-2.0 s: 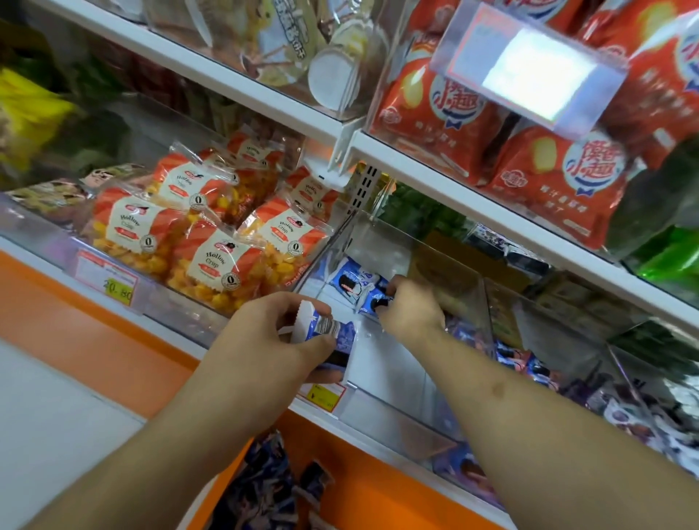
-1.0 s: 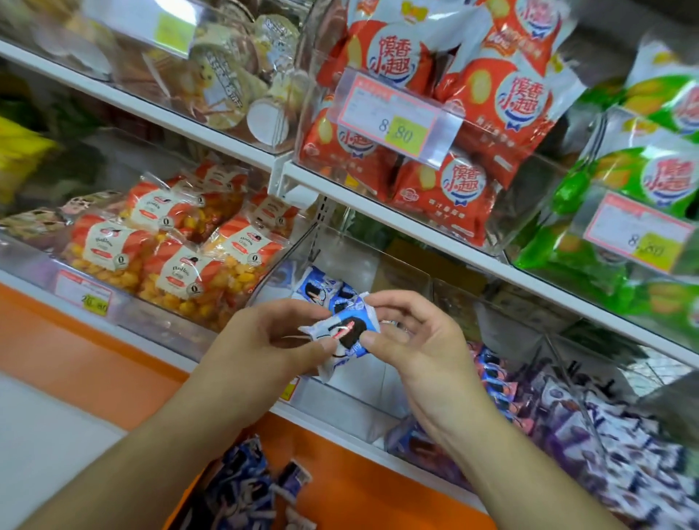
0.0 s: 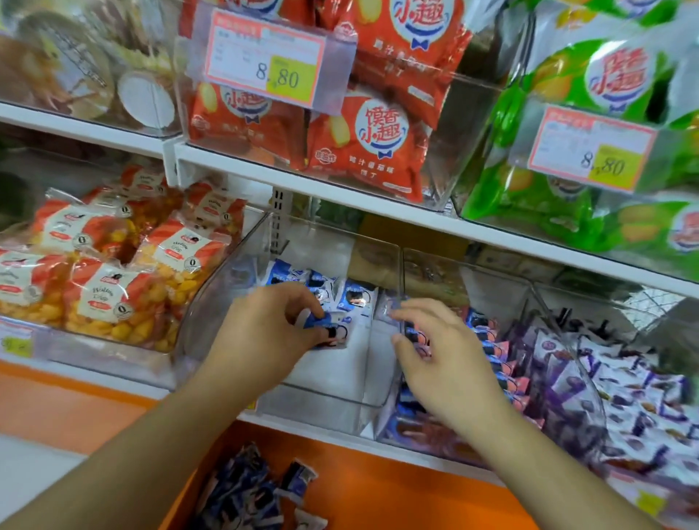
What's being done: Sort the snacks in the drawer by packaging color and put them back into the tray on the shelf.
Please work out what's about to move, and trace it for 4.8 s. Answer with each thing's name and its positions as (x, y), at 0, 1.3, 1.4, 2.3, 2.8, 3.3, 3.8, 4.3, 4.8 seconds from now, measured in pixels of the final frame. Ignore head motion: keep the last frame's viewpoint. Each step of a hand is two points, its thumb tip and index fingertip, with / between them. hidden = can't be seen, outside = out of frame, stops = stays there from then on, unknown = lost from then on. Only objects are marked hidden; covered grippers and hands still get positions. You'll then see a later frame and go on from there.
blue cookie packet: (328, 329) (322, 293) stops
blue cookie packet: hidden hidden hidden hidden hidden hidden hidden (381, 503) (418, 520)
blue cookie packet: hidden hidden hidden hidden hidden hidden outside (342, 522) outside
left hand: (328, 329)/(321, 319) (314, 301)/(315, 295) (313, 301)/(315, 297) (310, 300)/(328, 284) (290, 485)/(310, 463) outside outside (308, 493)/(327, 480) outside/(337, 504)
right hand: (397, 335)/(390, 310) (398, 337)/(387, 320) (398, 338)/(386, 322) (397, 338)/(385, 324) (377, 524)/(360, 501) outside outside outside/(388, 524) outside/(422, 524)

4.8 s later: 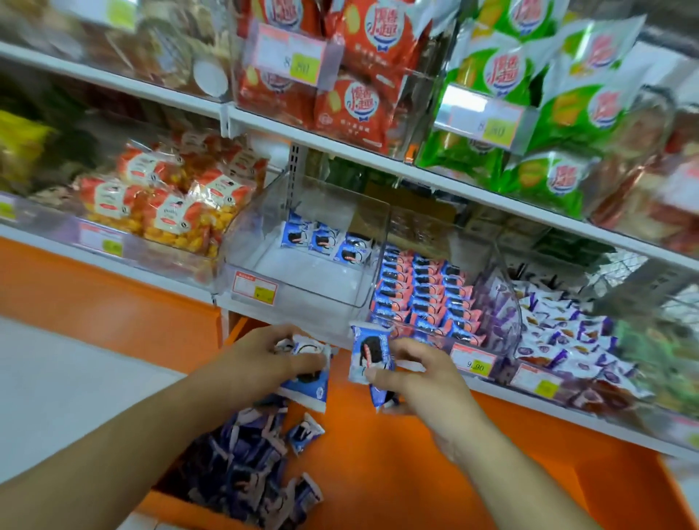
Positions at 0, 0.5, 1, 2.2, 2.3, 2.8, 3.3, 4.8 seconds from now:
blue cookie packet: (370, 352) (354, 369) (368, 336) (303, 245) (293, 234) (285, 230) (275, 228) (258, 220)
blue cookie packet: (307, 374) (315, 348) (310, 331) (240, 274) (233, 268) (229, 268) (229, 270) (312, 238)
left hand: (330, 348)/(321, 339) (348, 329)/(352, 322) (333, 317)/(323, 306) (265, 263)/(255, 251) (257, 259)/(247, 247) (253, 264)/(243, 253) (252, 262)/(243, 251) (257, 251)/(254, 239)
right hand: (365, 373)/(372, 354) (342, 391)/(347, 369) (366, 354)/(364, 318) (306, 247)/(313, 235) (298, 245)/(304, 233) (292, 237)/(293, 227) (304, 240)/(287, 221) (319, 250)/(318, 234)

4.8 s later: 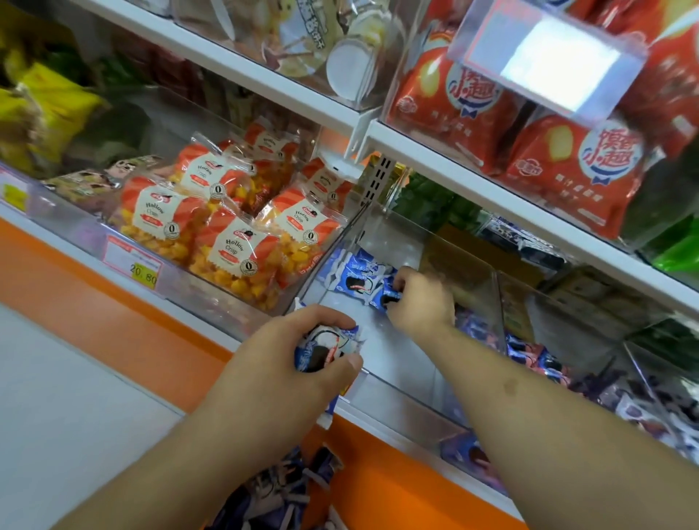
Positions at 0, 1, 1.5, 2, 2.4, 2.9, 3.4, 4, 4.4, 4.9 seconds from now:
blue cookie packet: (331, 352) (366, 343) (360, 326) (347, 291) (350, 288) (349, 291) (349, 291) (349, 291) hidden hidden
blue cookie packet: hidden (315, 338) (293, 333) (298, 336) (309, 339) (338, 350) (364, 348) (367, 332) (346, 297) (343, 297)
blue cookie packet: hidden hidden hidden hidden hidden hidden (316, 361) (293, 347) (291, 352) (304, 357)
left hand: (365, 345)/(359, 320) (389, 348)/(371, 296) (326, 341)/(327, 297) (315, 339)/(325, 301) (311, 339)/(338, 303) (348, 363)/(322, 289) (366, 361)/(354, 332) (334, 339)/(330, 326) (310, 342)/(317, 320) (308, 356)/(325, 323)
right hand: (392, 306)/(395, 286) (368, 369)/(386, 333) (368, 334)/(370, 306) (356, 293)/(362, 290) (356, 294)/(363, 281) (347, 340)/(340, 316) (369, 347)/(378, 334) (372, 331)/(360, 292) (343, 306)/(356, 296) (347, 306)/(353, 291)

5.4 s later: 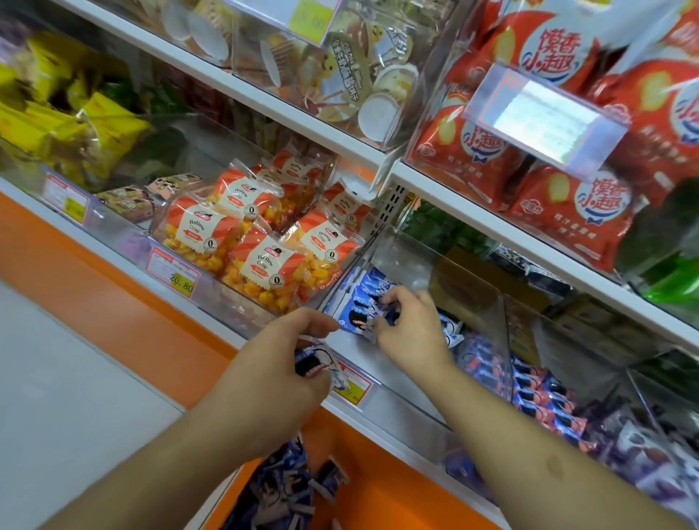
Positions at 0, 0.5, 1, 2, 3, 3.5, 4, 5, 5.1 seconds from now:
blue cookie packet: (318, 364) (348, 362) (378, 336) (357, 325) (351, 325) stops
blue cookie packet: hidden hidden hidden hidden outside outside outside (484, 503) (484, 487)
left hand: (333, 363)/(342, 318) (376, 387)/(376, 316) (354, 363)/(346, 299) (334, 362)/(340, 324) unknown
right hand: (377, 320)/(382, 304) (366, 366)/(368, 332) (378, 346)/(400, 337) (354, 334)/(369, 316) outside outside outside/(351, 522) (466, 478)/(471, 465) (471, 506)/(471, 465)

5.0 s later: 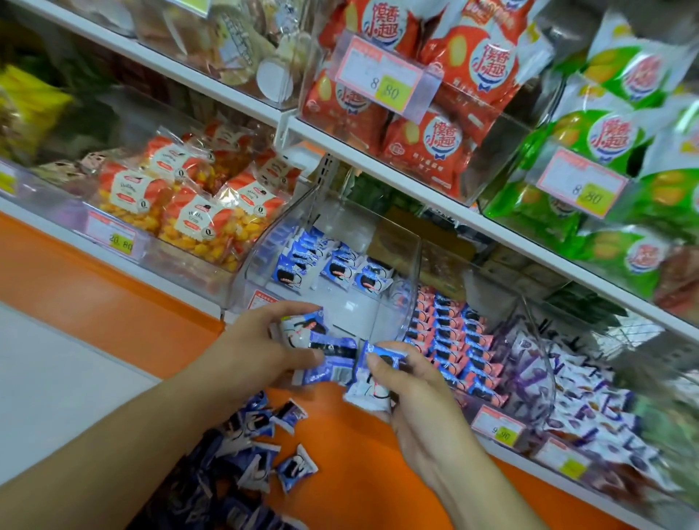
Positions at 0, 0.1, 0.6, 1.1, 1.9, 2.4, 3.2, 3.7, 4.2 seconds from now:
blue cookie packet: (376, 378) (378, 370) (327, 270) (282, 279) hidden hidden hidden hidden hidden
blue cookie packet: (331, 360) (323, 354) (260, 315) (257, 312) (280, 300) (307, 281) (290, 279) (286, 279) hidden
blue cookie packet: (303, 327) (297, 322) (236, 287) (233, 284) (245, 271) (249, 277) (222, 270) (229, 273) (259, 276)
left hand: (326, 361)/(329, 309) (323, 349)/(321, 297) (264, 309)/(258, 258) (257, 305)/(251, 258) (279, 297)/(271, 235) (278, 285)/(273, 261) (231, 279)/(234, 243) (230, 272)/(242, 246) (263, 277)/(250, 272)
right hand: (363, 363)/(367, 354) (369, 384)/(369, 356) (329, 279)/(331, 254) (278, 287)/(289, 273) (292, 268)/(282, 304) (307, 305)/(306, 258) (292, 286)/(297, 276) (282, 291)/(287, 274) (274, 288)/(275, 249)

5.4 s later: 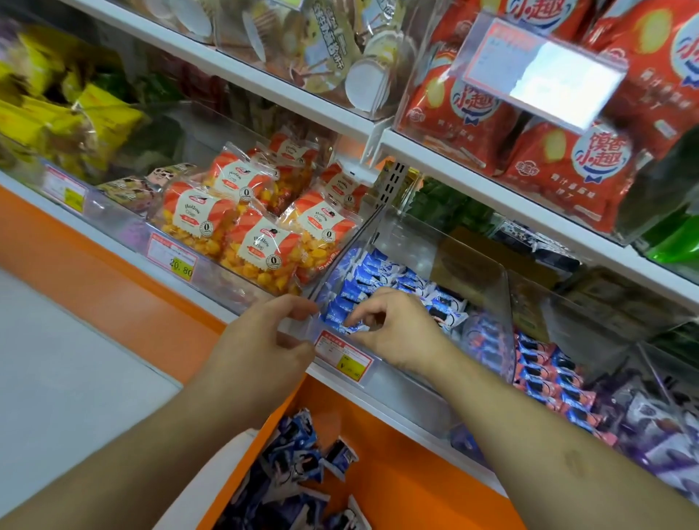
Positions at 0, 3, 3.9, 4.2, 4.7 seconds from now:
blue cookie packet: (344, 320) (362, 334) stops
bunch of blue cookie packets: hidden (373, 499) (430, 493) (393, 439) (407, 425)
blue cookie packet: hidden outside outside (497, 508) (481, 425)
left hand: (308, 334)/(322, 298) outside/(398, 404) outside/(437, 455) (420, 500)/(407, 416) (452, 489)/(439, 406)
right hand: (347, 339)/(348, 327) (367, 492)/(382, 441) (460, 450)/(453, 447) (542, 504)/(505, 413) (443, 433)/(446, 402)

